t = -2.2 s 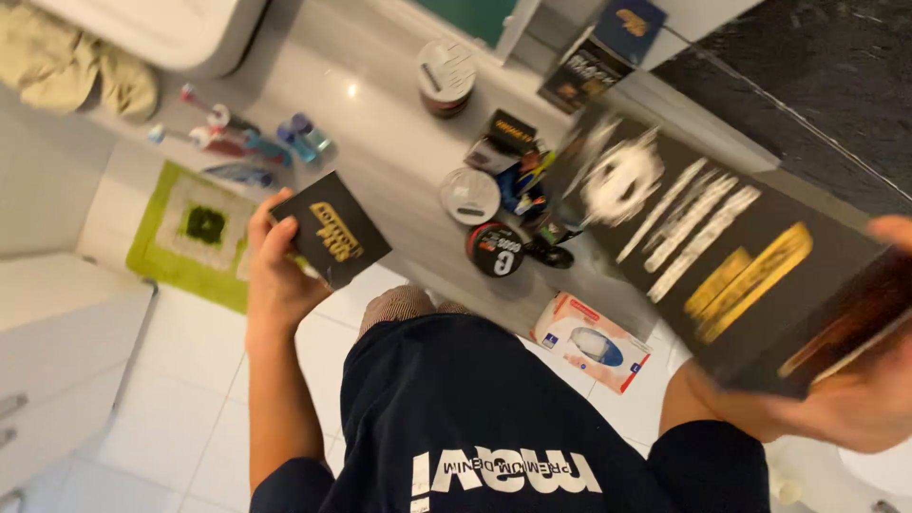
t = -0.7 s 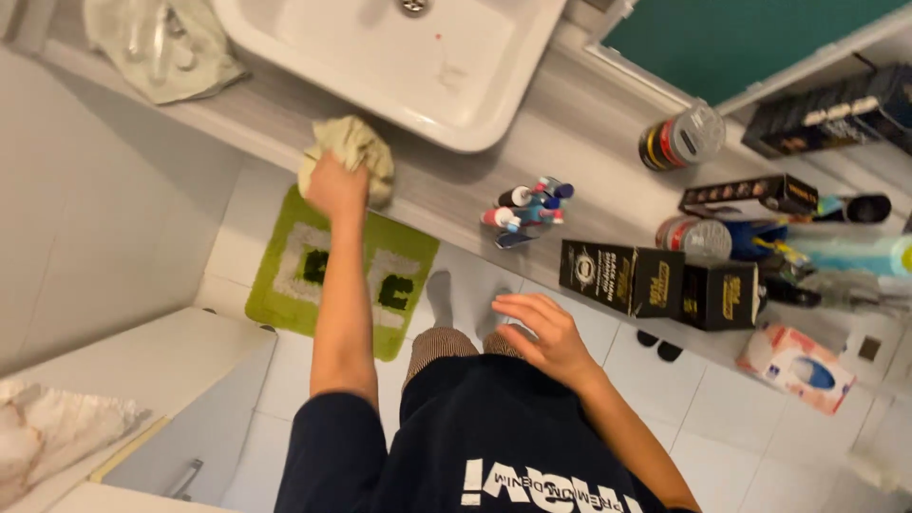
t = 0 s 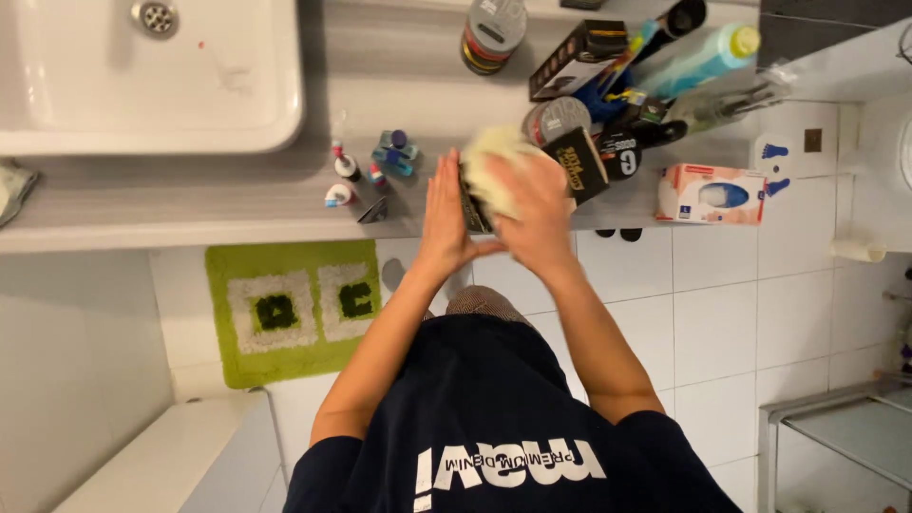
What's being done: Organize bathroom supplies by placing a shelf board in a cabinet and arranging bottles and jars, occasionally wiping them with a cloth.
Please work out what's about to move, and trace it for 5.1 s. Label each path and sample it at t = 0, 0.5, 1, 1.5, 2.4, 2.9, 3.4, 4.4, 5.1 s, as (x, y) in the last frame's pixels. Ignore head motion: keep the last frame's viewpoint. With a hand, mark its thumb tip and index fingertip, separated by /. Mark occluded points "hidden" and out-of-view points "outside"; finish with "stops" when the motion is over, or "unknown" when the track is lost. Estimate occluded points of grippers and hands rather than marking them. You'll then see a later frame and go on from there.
black hair shampoo box: (476, 208) (493, 198) (482, 184) stops
dark blue hair color box: outside outside outside outside outside outside outside (621, 219) (595, 202)
pale yellow cloth: (499, 168) (591, 293) (620, 161) (635, 208) (781, 159) outside outside (741, 260) (669, 258)
left hand: (499, 252)/(453, 171) (509, 255)/(454, 153) (574, 216)/(536, 129) (578, 219)/(550, 145) (663, 144)/(673, 41) outside outside (649, 253)/(645, 193) (624, 222)/(604, 178)
right hand: (498, 214)/(498, 170) (592, 286)/(572, 275) (584, 204)/(578, 169) (612, 223)/(598, 200) (758, 155)/(746, 138) outside outside (759, 244)/(757, 223) (659, 259)/(656, 231)

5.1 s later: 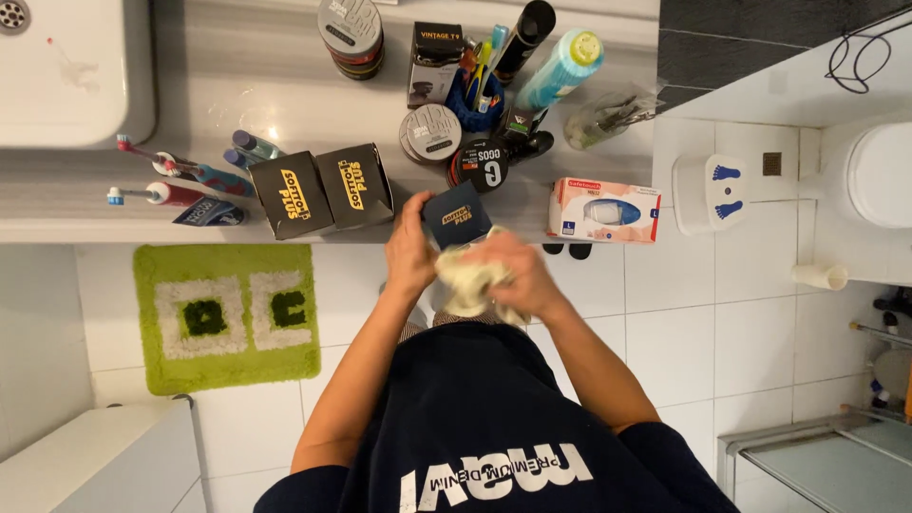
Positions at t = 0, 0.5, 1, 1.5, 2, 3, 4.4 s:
black hair shampoo box: (355, 187) (355, 187) (355, 187) (355, 187) (368, 186) outside outside
dark blue hair color box: (456, 218) (456, 219) (459, 228) (383, 306) (300, 338) outside outside
pale yellow cloth: (473, 281) (490, 278) (528, 200) (536, 197) stops
left hand: (457, 241)/(426, 193) (449, 245)/(426, 192) (463, 258)/(422, 195) (413, 313)/(361, 278) (354, 336)/(289, 334) outside outside
right hand: (478, 281)/(462, 252) (517, 272)/(500, 253) (509, 226)/(529, 184) (438, 231)/(442, 176) (392, 225)/(386, 145) outside outside

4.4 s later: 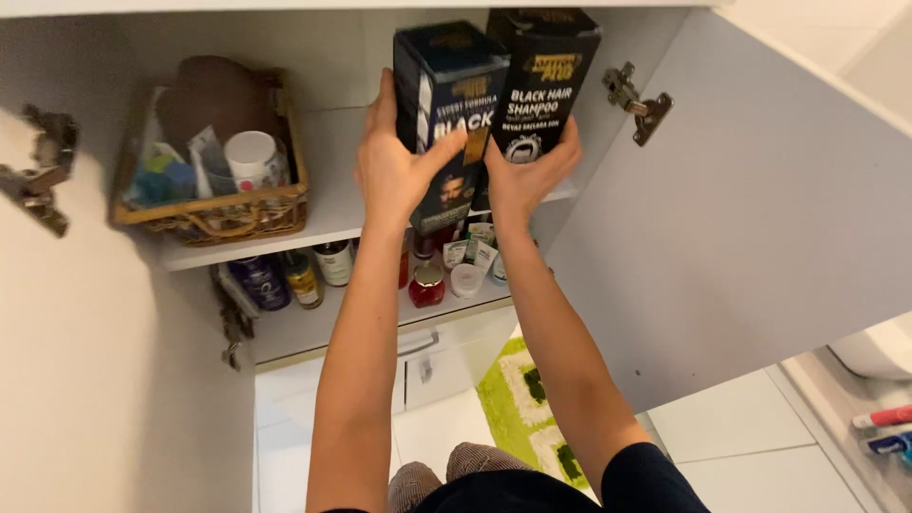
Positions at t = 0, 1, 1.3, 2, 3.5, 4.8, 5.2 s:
black hair shampoo box: (539, 97) (541, 64) (542, 34) (524, 25) hidden hidden hidden
dark blue hair color box: (450, 121) (473, 67) (466, 54) (459, 35) hidden hidden hidden
left hand: (460, 137)/(377, 77) (450, 137)/(416, 107) (447, 158)/(430, 122) (441, 161)/(423, 126) outside outside outside
right hand: (489, 134)/(571, 120) (484, 133)/(533, 94) (462, 117)/(531, 87) (434, 106)/(493, 87) outside outside outside

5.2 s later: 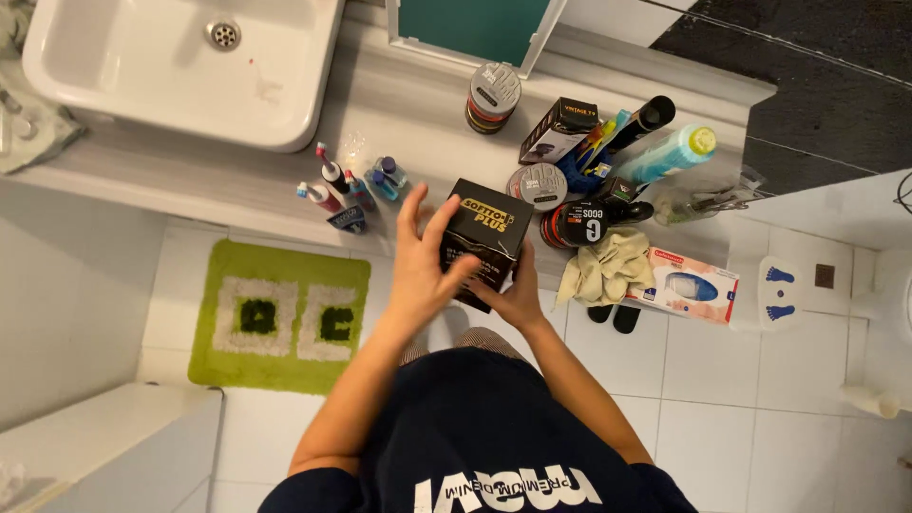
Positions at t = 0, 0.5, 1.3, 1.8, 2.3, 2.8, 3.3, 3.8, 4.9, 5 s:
black hair shampoo box: (482, 239) (503, 274) (484, 279) outside outside outside outside outside outside outside
left hand: (481, 259)/(448, 201) (483, 281)/(493, 260) (481, 319)/(407, 250) outside outside outside outside outside outside outside
right hand: (471, 282)/(512, 228) (500, 305)/(508, 245) (498, 307)/(491, 259) outside/(298, 473) outside outside outside outside outside outside

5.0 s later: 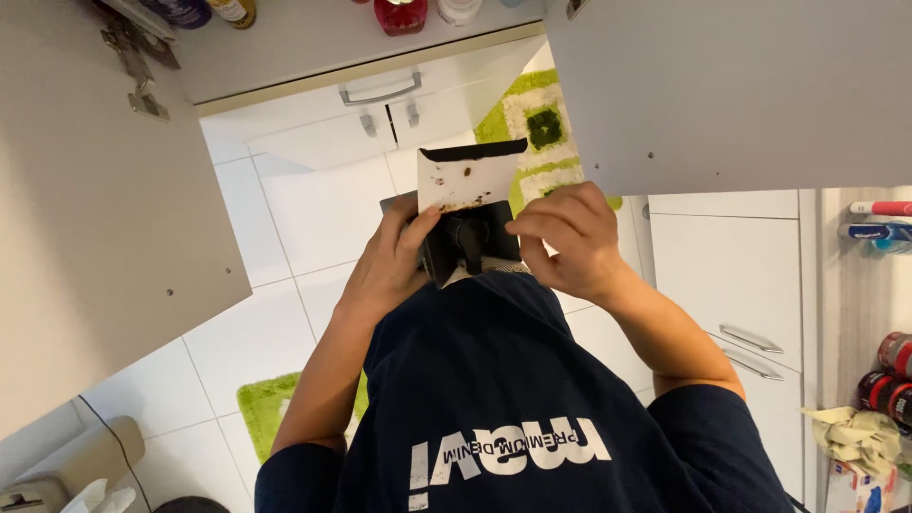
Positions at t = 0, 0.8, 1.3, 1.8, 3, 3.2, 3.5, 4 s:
left hand: (434, 260)/(437, 208) (450, 261)/(415, 196) (465, 262)/(460, 224) (467, 255)/(466, 231) (474, 242)/(466, 227) (474, 244)/(467, 230) (465, 235)/(454, 214) (478, 251)/(474, 202)
right hand: (532, 223)/(516, 226) (488, 222)/(503, 204) (499, 219)/(505, 199) (507, 216)/(507, 200) (506, 220)/(509, 210) (505, 222)/(511, 214) (503, 242)/(497, 223) (488, 252)/(483, 224)

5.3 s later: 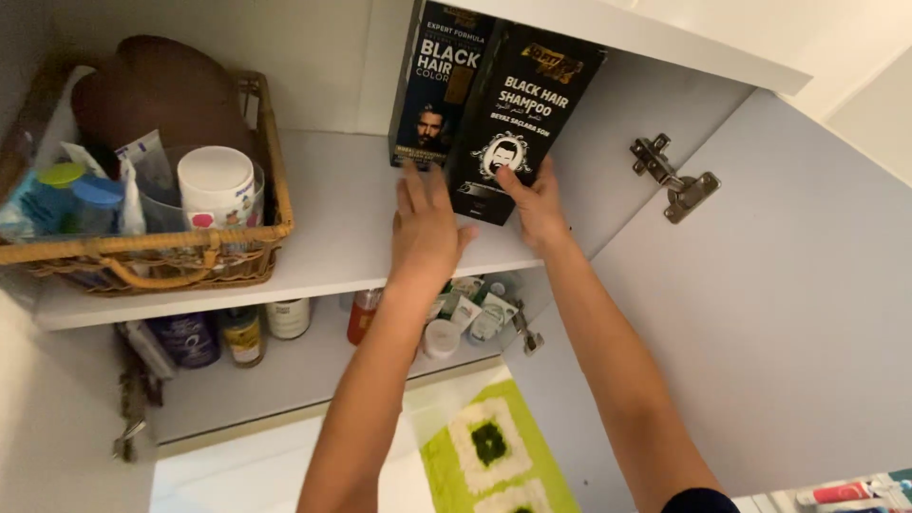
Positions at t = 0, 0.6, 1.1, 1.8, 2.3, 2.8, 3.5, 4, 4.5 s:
black hair shampoo box: (522, 125) (502, 99) (503, 100) (504, 91) (486, 67) (480, 101) hidden hidden hidden
dark blue hair color box: (442, 83) (428, 52) (434, 60) (429, 64) (421, 55) (418, 88) hidden hidden hidden
left hand: (475, 221)/(434, 159) (428, 121)/(379, 75) (417, 117)/(374, 64) (410, 131)/(361, 78) (402, 122)/(379, 92) (420, 178)/(387, 143) outside outside outside
right hand: (502, 169)/(519, 140) (441, 160)/(511, 114) (463, 154)/(535, 117) (443, 143)/(524, 123) (433, 140)/(501, 100) (445, 245)/(447, 218) outside outside outside

